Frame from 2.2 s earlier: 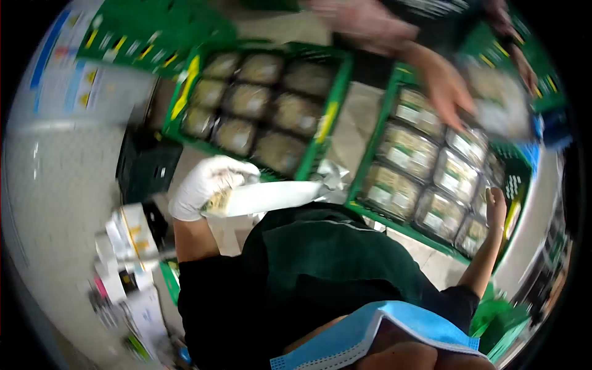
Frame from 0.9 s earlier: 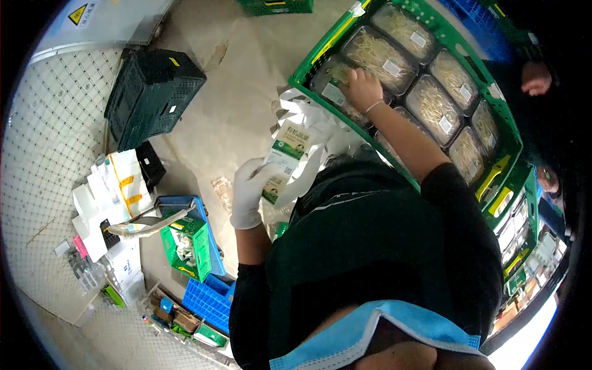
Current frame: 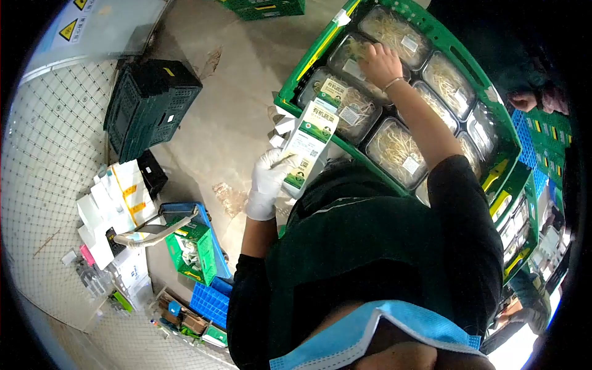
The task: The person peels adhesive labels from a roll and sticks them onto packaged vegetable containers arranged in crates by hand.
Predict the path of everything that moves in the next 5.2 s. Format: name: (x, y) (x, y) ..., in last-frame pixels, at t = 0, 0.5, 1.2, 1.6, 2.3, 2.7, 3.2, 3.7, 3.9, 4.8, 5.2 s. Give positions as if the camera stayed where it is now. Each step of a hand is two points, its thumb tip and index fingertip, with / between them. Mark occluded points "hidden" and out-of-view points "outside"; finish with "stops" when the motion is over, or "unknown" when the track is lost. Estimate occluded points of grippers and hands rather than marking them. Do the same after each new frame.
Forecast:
strip of adhesive labels: (308, 148) (342, 154) (353, 150) (407, 150) (393, 171) (377, 181) (356, 152) (340, 206) (350, 206) (408, 220) (401, 201)
green and white label: hidden (349, 133) (395, 29) (395, 29) (395, 29) hidden hidden hidden hidden hidden hidden
green and white label: hidden hidden (380, 120) (446, 98) (449, 82) (449, 82) (449, 82) (449, 82) (449, 82) (449, 82) hidden
green and white label: hidden hidden hidden hidden (403, 162) (423, 113) (427, 118) stops
green and white label: hidden hidden hidden hidden hidden hidden hidden (349, 195) (369, 186) (401, 152) (401, 152)
green and white label: hidden hidden hidden hidden hidden hidden hidden hidden hidden (421, 212) (434, 194)
left hand: (299, 158)/(298, 155) (342, 139)/(342, 142) (344, 145)/(346, 133) (397, 157)/(390, 154) (402, 168)/(395, 169) (372, 176)/(368, 172) (346, 175)/(340, 158) (337, 200)/(333, 189) (352, 206)/(345, 202) (411, 214)/(408, 209) (388, 205)/(393, 201)
right hand: (361, 60)/(365, 39) (358, 141)/(358, 132) (381, 132)/(382, 115) (454, 98)/(459, 92) (404, 176)/(406, 166) (428, 120)/(440, 109) (367, 161)/(359, 154) (348, 211)/(351, 196) (380, 188)/(383, 182) (421, 219)/(423, 214) (439, 190)/(445, 178)

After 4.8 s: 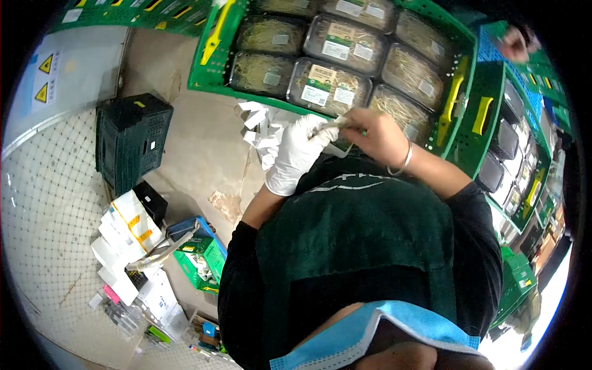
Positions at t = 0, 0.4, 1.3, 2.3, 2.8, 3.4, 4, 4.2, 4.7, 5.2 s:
strip of adhesive labels: (333, 141) (327, 127) (346, 124) (334, 106) (251, 121) (187, 138) (197, 113) (184, 124) (210, 113) (221, 93)
green and white label: (340, 123) (388, 119) (390, 113) (390, 113) (390, 113) hidden hidden hidden hidden hidden
green and white label: hidden hidden hidden (419, 35) (366, 12) hidden hidden hidden hidden hidden
green and white label: hidden hidden hidden hidden (266, 107) (251, 71) stops
green and white label: hidden hidden hidden hidden hidden hidden (248, 36) (261, 36) stops
green and white label: hidden hidden hidden hidden hidden hidden hidden hidden (225, 78) outside
left hand: (334, 132)/(331, 129) (311, 135)/(315, 129) (337, 133)/(338, 128) (328, 115)/(328, 112) (250, 121)/(251, 117) (182, 146)/(184, 141) (189, 117)/(193, 116) (177, 132)/(180, 128) (207, 111)/(209, 106) (215, 99)/(217, 95)
right hand: (347, 132)/(348, 126) (393, 113)/(395, 97) (406, 71)/(410, 54) (422, 32)/(427, 20) (254, 118)/(257, 107) (246, 71)/(248, 50) (250, 26)/(255, 14) (264, 34)/(265, 18) (224, 86)/(227, 78) outside

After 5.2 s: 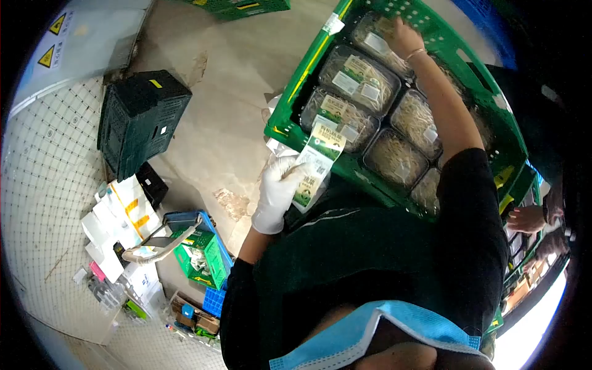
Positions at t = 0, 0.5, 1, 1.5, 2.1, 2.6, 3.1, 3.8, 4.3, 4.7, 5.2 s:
strip of adhesive labels: (316, 164) (351, 180) (382, 176) (401, 199) (363, 193) (377, 203) (362, 206) (435, 228) (382, 201) (389, 211) (414, 240)
green and white label: hidden (369, 154) (434, 85) stops
green and white label: hidden hidden hidden (398, 177) (414, 119) stops
green and white label: hidden hidden hidden hidden hidden (410, 167) (394, 163) stops
green and white label: hidden hidden hidden hidden hidden hidden hidden (442, 196) (428, 186) (434, 194) (437, 192)
left hand: (309, 170)/(309, 163) (344, 177)/(347, 167) (379, 182)/(377, 177) (402, 202)/(401, 200) (345, 203)/(348, 195) (369, 214)/(360, 213) (349, 215)/(351, 202) (441, 211)/(435, 208) (370, 204)/(373, 199) (373, 214)/(380, 202) (418, 239)/(413, 236)
right hand: (386, 35)/(394, 22) (376, 172)/(376, 159) (441, 83)/(450, 70) (410, 201)/(414, 191) (415, 125)/(431, 108) (424, 172)/(426, 165) (403, 157)/(417, 139) (452, 227)/(456, 216) (441, 191)/(443, 183) (436, 208)/(441, 193) (421, 243)/(423, 238)

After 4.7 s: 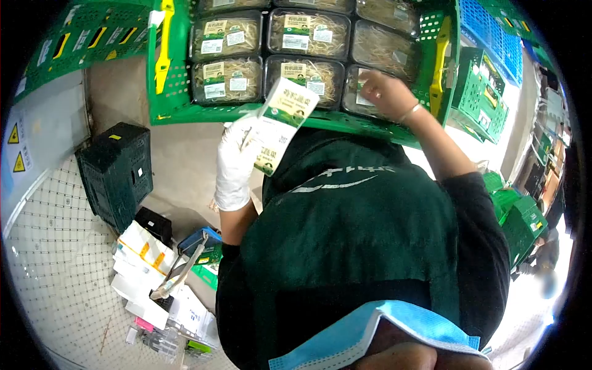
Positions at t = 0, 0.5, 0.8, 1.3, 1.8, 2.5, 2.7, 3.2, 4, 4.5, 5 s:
strip of adhesive labels: (279, 125) (329, 141) (297, 128) (236, 120) (222, 105) (221, 108) (239, 122) (307, 128) (309, 115) (280, 158) (358, 228)
green and white label: hidden (340, 127) (392, 31) (377, 45) stops
green and white label: hidden hidden hidden hidden hidden hidden hidden (308, 105) (385, 3) (378, 6) (382, 10)
left hand: (260, 137)/(261, 121) (332, 137)/(326, 138) (290, 135)/(289, 126) (234, 133)/(232, 124) (217, 119)/(216, 110) (226, 124)/(219, 110) (236, 125)/(230, 117) (298, 122)/(298, 121) (300, 119)/(299, 116) (274, 169)/(273, 164) (349, 228)/(347, 221)
right hand: (358, 97)/(361, 81) (344, 141)/(345, 134) (406, 26)/(402, 11) (381, 56)/(384, 36) (373, 83)/(377, 85) (376, 86)/(382, 80) (368, 98)/(371, 72) (316, 108)/(316, 98) outside (375, 16)/outside (369, 224)/(367, 214)

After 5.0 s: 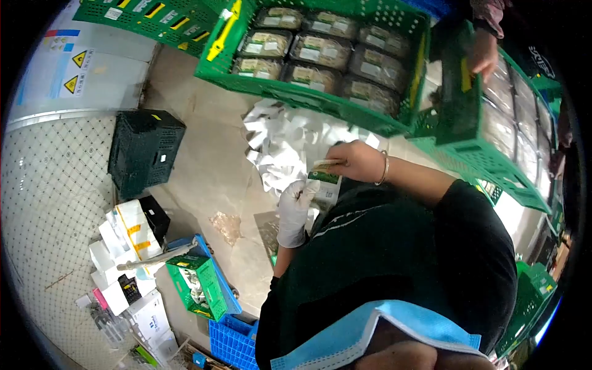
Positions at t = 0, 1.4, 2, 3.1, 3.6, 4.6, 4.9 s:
strip of adhesive labels: (323, 185) (481, 179) (472, 154) (506, 146) (514, 152) (507, 171) (509, 176)
green and white label: (327, 165) (472, 136) stops
green and white label: hidden hidden hidden (509, 135) (526, 109) (527, 116) (527, 116)
left hand: (315, 189)/(315, 185) (481, 171)/(479, 158) (468, 157)/(467, 146) (502, 155)/(500, 142) (512, 156)/(509, 152) (503, 176)/(502, 172) (506, 179)/(504, 169)
right hand: (332, 171)/(331, 161) (498, 164)/(492, 145) (482, 95)/(487, 85) (519, 143)/(506, 123) (531, 110)/(534, 107) (530, 133)/(531, 128) (526, 150)/(528, 135)

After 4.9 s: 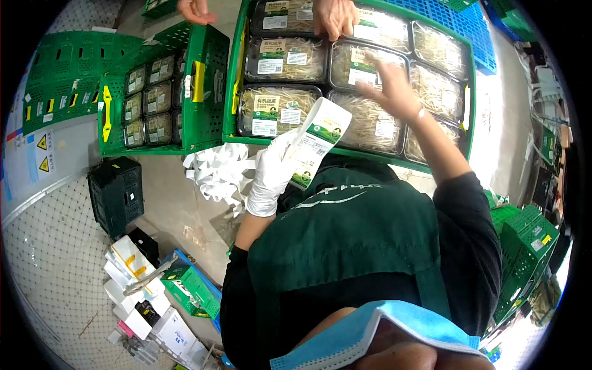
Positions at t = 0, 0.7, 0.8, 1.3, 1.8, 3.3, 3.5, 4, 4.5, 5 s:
strip of adhesive labels: (317, 142) (286, 170) (288, 174) (356, 202) (390, 171) (415, 157) (385, 163) (316, 173) (220, 192) (250, 161)
green and white label: hidden hidden hidden (362, 178) (429, 144) (428, 140) (428, 140) (428, 140) hidden hidden
green and white label: hidden hidden hidden hidden hidden (449, 53) (428, 44) stops
green and white label: hidden hidden hidden hidden hidden hidden hidden (318, 167) (263, 114) (240, 118)
left hand: (303, 151)/(301, 137) (271, 179)/(274, 172) (273, 185)/(275, 175) (352, 191)/(346, 182) (384, 184)/(382, 171) (407, 164)/(403, 157) (380, 169)/(376, 164) (318, 173)/(316, 162) (214, 201)/(213, 198) (244, 152)/(247, 156)
right hand: (357, 86)/(365, 58) (359, 122)/(365, 106) (359, 119)/(365, 96) (371, 190)/(373, 182) (435, 140)/(447, 114) (455, 49)/(456, 40) (431, 42)/(435, 28) (330, 174)/(326, 161) (271, 111)/(269, 95) (253, 150)/(253, 143)

